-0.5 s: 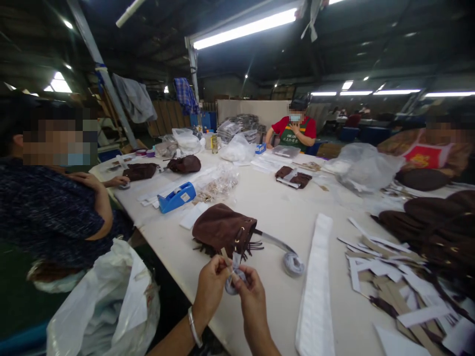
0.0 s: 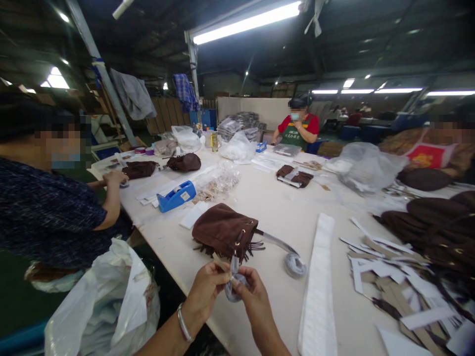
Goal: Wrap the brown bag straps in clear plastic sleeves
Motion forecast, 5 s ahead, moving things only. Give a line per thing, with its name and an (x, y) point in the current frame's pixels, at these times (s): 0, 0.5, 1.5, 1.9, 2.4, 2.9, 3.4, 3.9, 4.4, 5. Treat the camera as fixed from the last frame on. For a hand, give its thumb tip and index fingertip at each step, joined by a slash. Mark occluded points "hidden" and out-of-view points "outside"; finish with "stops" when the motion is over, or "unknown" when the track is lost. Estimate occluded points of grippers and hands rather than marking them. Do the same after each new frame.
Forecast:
coiled strap in clear plastic sleeve: (235, 287) (233, 287) (234, 286) (230, 285) (227, 289) (225, 292) (221, 293) (225, 287) (230, 282) (233, 288)
left hand: (233, 274)/(228, 269) (231, 277)/(226, 271) (232, 291)/(233, 274) (228, 284)/(234, 271) (227, 286)/(235, 275) (225, 287)/(232, 272) (223, 286)/(229, 283) unknown
right hand: (235, 280)/(239, 272) (232, 282)/(237, 269) (236, 282)/(238, 271) (235, 286)/(237, 272) (240, 286)/(231, 267) (235, 276)/(230, 281) (233, 289)/(223, 291) (208, 253)/(201, 242) (237, 296)/(238, 284) (242, 287)/(243, 280)

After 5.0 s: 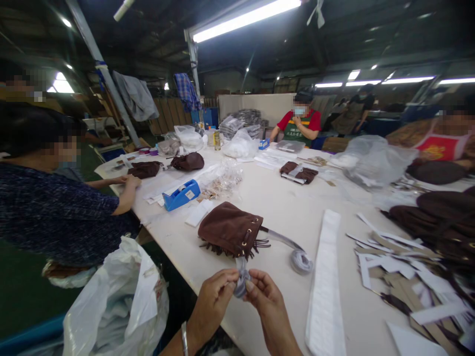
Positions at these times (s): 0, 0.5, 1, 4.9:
left hand: (235, 282)/(243, 281) (239, 284)/(234, 283) (236, 278)/(237, 277) unknown
right hand: (249, 282)/(250, 275) (247, 287)/(248, 281) (264, 289)/(262, 280) unknown

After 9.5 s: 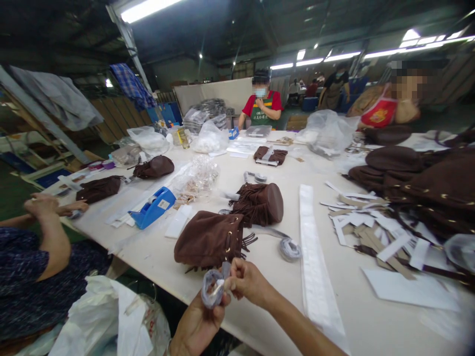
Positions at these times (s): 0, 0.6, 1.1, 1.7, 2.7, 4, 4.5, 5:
brown fringed suede bag: (210, 239) (210, 239) (206, 242) (197, 252) (207, 268) (210, 262) (218, 261) (216, 280)
coiled strap in clear plastic sleeve: (213, 288) (216, 312) (171, 276) (173, 207) (202, 244) stops
left hand: (217, 288)/(219, 278) (220, 296)/(221, 283) (183, 259)/(188, 238) (188, 206)/(188, 200) (198, 231)/(202, 219) unknown
right hand: (223, 284)/(235, 280) (235, 304)/(244, 302) (243, 241)/(248, 220) (232, 253)/(224, 237) (239, 253)/(238, 254) (242, 262)/(236, 257) (245, 255)/(246, 255) (249, 253)/(248, 257)

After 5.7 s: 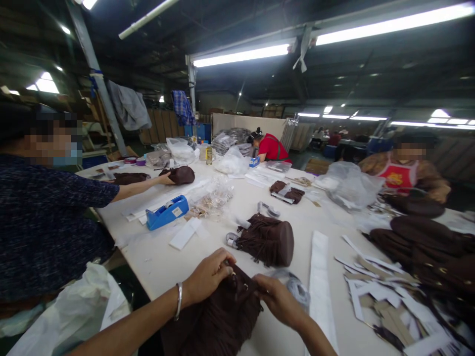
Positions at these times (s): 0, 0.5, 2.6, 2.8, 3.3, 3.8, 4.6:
brown fringed suede bag: (213, 314) (216, 325) (227, 311) (208, 342) (202, 342) (203, 355) outside
left hand: (230, 272)/(235, 271) (221, 291)/(230, 292) (225, 289)/(226, 293) (223, 297)/(225, 297) (209, 288)/(219, 268) (234, 314)/(235, 309) (232, 315)/(236, 311)
right hand: (256, 291)/(255, 295) (251, 298)/(244, 302) (259, 330)/(247, 303) (248, 305)/(241, 295) (241, 301)/(236, 305) (248, 305)/(243, 303) (247, 312)/(243, 310)

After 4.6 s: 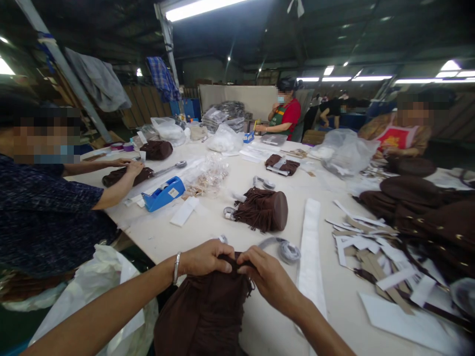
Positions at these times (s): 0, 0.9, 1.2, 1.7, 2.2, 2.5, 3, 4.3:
brown fringed suede bag: (204, 309) (216, 299) (215, 296) (215, 301) (212, 314) (209, 324) (217, 313) (230, 261)
left hand: (229, 272)/(232, 270) (226, 269)/(232, 274) (230, 271)/(235, 272) (238, 267)/(241, 265) (224, 272)/(225, 274) (228, 272)/(224, 274) (238, 268)/(235, 274) (229, 234)/(225, 233)
right hand: (242, 269)/(238, 268) (253, 280)/(242, 287) (253, 271)/(243, 273) (248, 275)/(246, 264) (248, 279)/(241, 270) (243, 281)/(235, 280) (242, 299)/(249, 254) (256, 245)/(256, 237)

